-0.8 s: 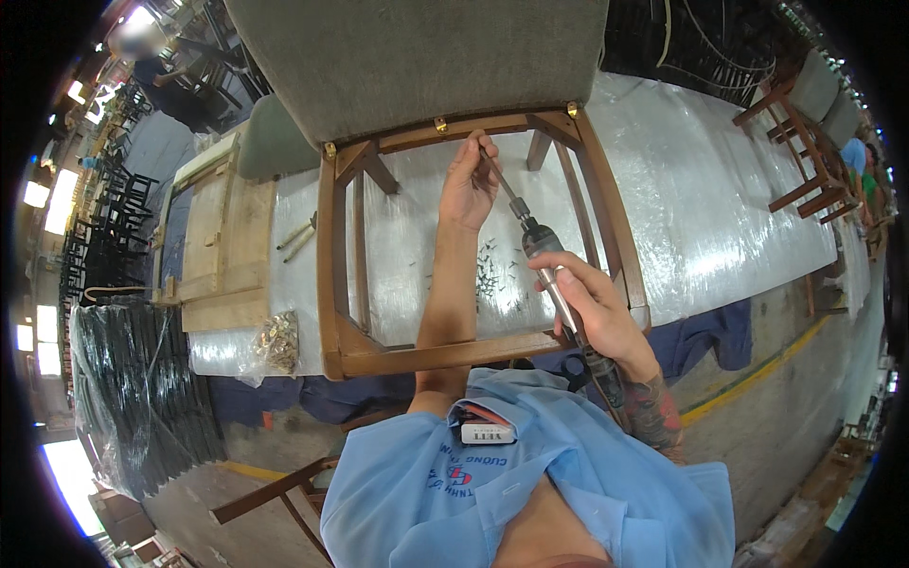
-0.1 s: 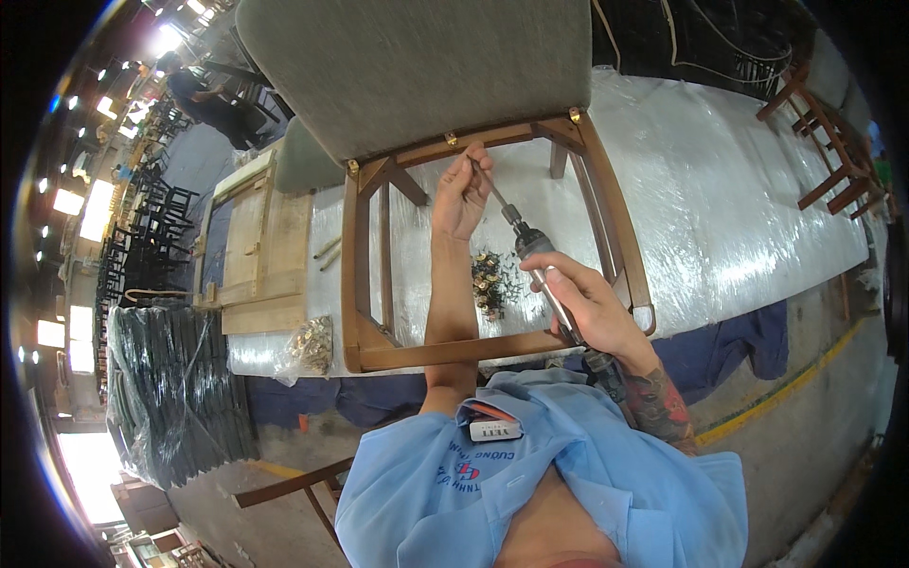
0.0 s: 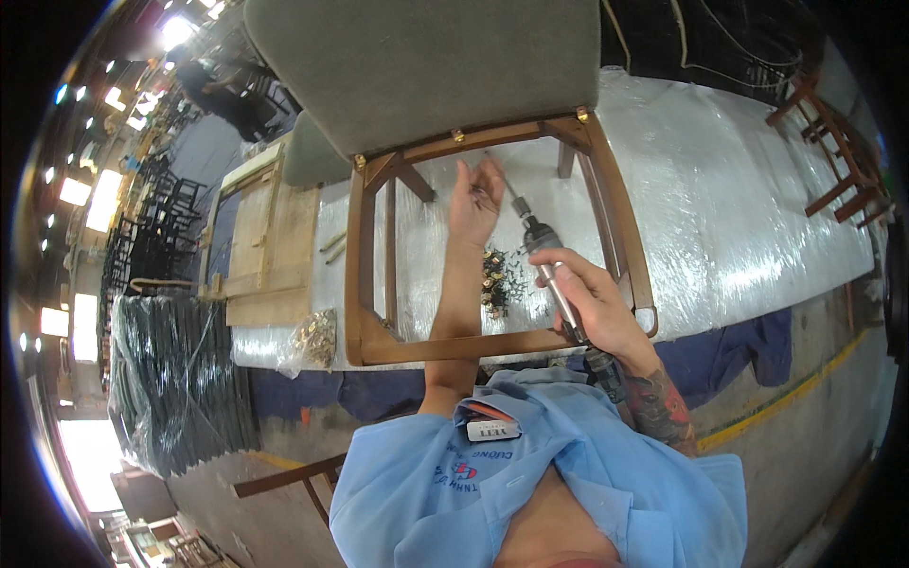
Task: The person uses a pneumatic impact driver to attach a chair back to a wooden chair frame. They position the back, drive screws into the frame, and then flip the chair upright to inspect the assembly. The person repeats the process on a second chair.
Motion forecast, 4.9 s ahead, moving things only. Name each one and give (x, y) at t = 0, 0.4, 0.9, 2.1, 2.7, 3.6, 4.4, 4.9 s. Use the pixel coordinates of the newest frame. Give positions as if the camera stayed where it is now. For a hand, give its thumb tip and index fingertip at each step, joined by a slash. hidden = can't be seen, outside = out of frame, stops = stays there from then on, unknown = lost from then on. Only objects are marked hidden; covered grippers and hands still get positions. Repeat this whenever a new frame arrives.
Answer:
pneumatic impact driver: (551, 264) (555, 265) (563, 250) (649, 234) (649, 235) (614, 230) (607, 212) (606, 204)
left hand: (470, 172)/(488, 164) (445, 352)/(449, 349) (428, 274)/(448, 264) (575, 116)/(562, 145) (565, 111)/(565, 146) (589, 127)/(584, 148) stops
right hand: (561, 270)/(535, 266) (570, 281)/(542, 270) (581, 266)/(553, 253) (663, 242)/(637, 222) (662, 244)/(636, 223) (624, 197)/(600, 208) (618, 179)/(597, 195) (619, 173)/(597, 188)

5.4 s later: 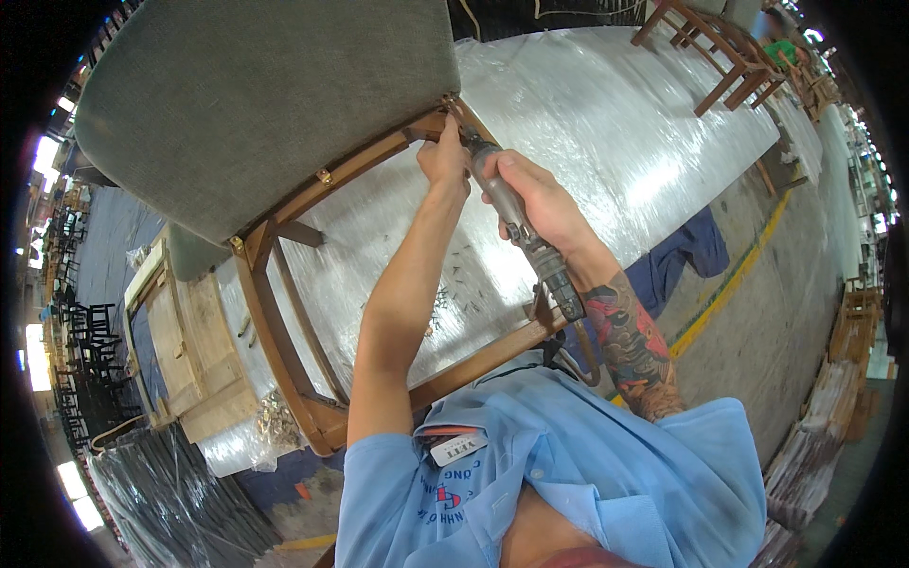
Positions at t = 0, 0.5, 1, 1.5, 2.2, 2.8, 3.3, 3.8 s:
pneumatic impact driver: (500, 190) (507, 192) (457, 277) (440, 296) (431, 300) (427, 299) (438, 302) (451, 293)
left hand: (450, 110)/(456, 129) (405, 170)/(402, 178) (367, 177)/(377, 174) (361, 163)/(371, 166) (332, 152)/(343, 175) (328, 156)/(335, 174) (333, 165)/(343, 167) (349, 183)/(370, 171)
right hand: (504, 156)/(484, 177) (500, 154)/(483, 174) (466, 258)/(448, 271) (440, 299)/(426, 299) (422, 315)/(408, 308) (414, 317)/(401, 310) (423, 319)/(409, 315) (449, 297)/(431, 292)

